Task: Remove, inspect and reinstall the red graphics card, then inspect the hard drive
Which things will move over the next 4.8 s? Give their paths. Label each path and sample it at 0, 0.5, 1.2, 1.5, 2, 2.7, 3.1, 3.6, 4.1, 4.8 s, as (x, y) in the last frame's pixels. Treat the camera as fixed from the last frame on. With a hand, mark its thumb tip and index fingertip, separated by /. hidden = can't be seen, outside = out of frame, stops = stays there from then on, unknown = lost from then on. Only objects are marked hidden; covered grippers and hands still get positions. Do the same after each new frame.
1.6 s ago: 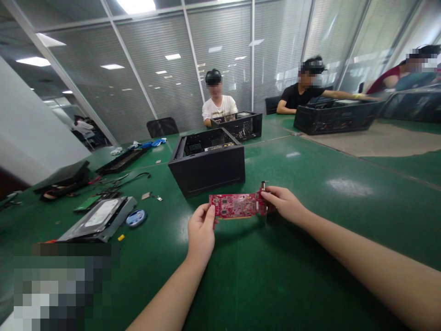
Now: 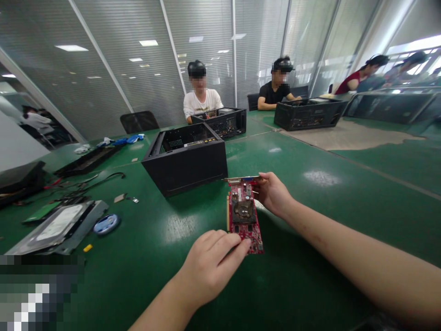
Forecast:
red graphics card: (244, 214) (244, 214) (244, 212) (244, 213) (244, 213) (220, 208) (218, 209) (223, 207) stops
left hand: (237, 254)/(250, 245) (238, 253)/(250, 244) (240, 251)/(250, 238) (240, 251)/(250, 239) (240, 251)/(251, 242) (197, 217)/(202, 214) (191, 206)/(189, 210) (197, 208)/(195, 210) (201, 207)/(200, 210) (201, 207)/(202, 210)
right hand: (259, 174)/(255, 182) (261, 173)/(252, 181) (261, 173)/(253, 180) (261, 173)/(253, 181) (260, 174)/(253, 181) (248, 180)/(248, 199) (242, 189)/(243, 199) (246, 184)/(243, 189) (249, 180)/(246, 186) (254, 174)/(252, 184)

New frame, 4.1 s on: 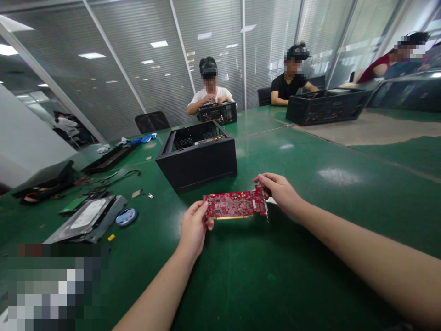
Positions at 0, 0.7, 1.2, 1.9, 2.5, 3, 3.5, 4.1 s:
red graphics card: (235, 204) (235, 203) (233, 202) (238, 192) (226, 184) (224, 185) (222, 186) (237, 196)
left hand: (211, 203)/(210, 206) (211, 203)/(212, 206) (210, 204)/(212, 205) (215, 219)/(223, 212) (213, 211)/(203, 191) (213, 210)/(194, 186) (212, 209)/(194, 186) (213, 205)/(216, 207)
right hand: (259, 177)/(256, 183) (265, 171)/(262, 181) (266, 173)/(262, 179) (263, 174)/(259, 173) (260, 183)/(262, 182) (258, 189)/(263, 188) (258, 192)/(262, 191) (261, 188)/(256, 173)

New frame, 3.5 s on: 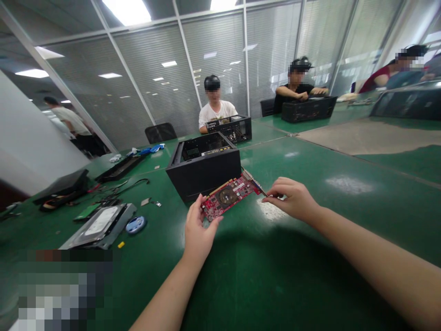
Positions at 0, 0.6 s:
red graphics card: (229, 195) (243, 204)
left hand: (219, 217)/(202, 195) (220, 213)/(223, 215)
right hand: (264, 201)/(268, 200) (267, 197)/(261, 182)

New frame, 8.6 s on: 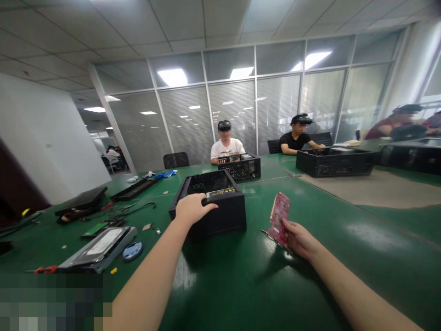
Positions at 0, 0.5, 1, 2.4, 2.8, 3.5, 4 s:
red graphics card: (279, 220) (271, 246) (264, 282) (233, 246) stops
left hand: (218, 204)/(207, 203) (230, 213)/(229, 213) (234, 252)/(240, 265) (208, 238)/(213, 240) (208, 237)/(213, 240) (212, 236)/(218, 240) (214, 237)/(215, 238)
right hand: (281, 222)/(277, 223) (270, 238)/(266, 245) (261, 253)/(267, 272) (264, 285)/(260, 215) (258, 279)/(261, 214) (258, 237)/(253, 234) (255, 240)/(250, 243)

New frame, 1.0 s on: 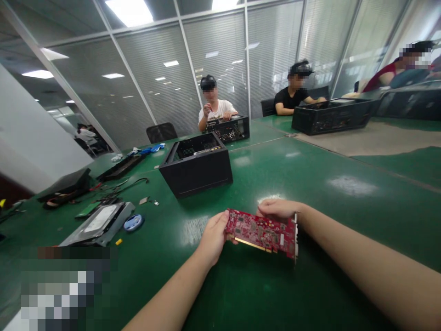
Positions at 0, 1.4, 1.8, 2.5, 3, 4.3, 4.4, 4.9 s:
red graphics card: (262, 233) (230, 206) stops
left hand: (231, 212)/(238, 222) (204, 203)/(209, 205) (204, 202)/(209, 205) (207, 201)/(214, 205) (209, 202)/(211, 203) (224, 217)/(198, 190) (224, 216)/(198, 190) (226, 221)/(199, 190)
right hand: (258, 209)/(264, 224) (262, 234)/(256, 174) (257, 231)/(258, 173) (254, 196)/(249, 194) (252, 198)/(246, 202) (257, 230)/(252, 181) (256, 228)/(253, 179) (257, 223)/(256, 176)

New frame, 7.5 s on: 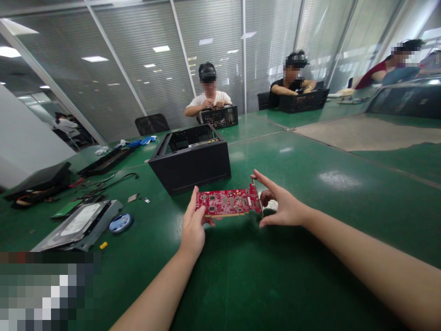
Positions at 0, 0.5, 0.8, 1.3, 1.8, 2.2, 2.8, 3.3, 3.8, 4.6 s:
red graphics card: (229, 202) (229, 204) (229, 204) (229, 204) (232, 206) (234, 206) (235, 207) stops
left hand: (204, 206)/(196, 189) (198, 205)/(195, 189) (200, 205)/(196, 189) (204, 210)/(197, 189) (210, 212)/(199, 190) (216, 218)/(204, 192) (216, 219)/(205, 194) (219, 223)/(207, 194) (214, 216)/(205, 192) (216, 215)/(213, 196)
right hand: (262, 227)/(258, 173) (261, 227)/(256, 174) (261, 227)/(257, 174) (260, 222)/(253, 176) (260, 221)/(254, 175) (259, 211)/(259, 171) (261, 207)/(260, 170) (263, 197)/(266, 164) (262, 193)/(259, 171) (259, 196)/(260, 175)

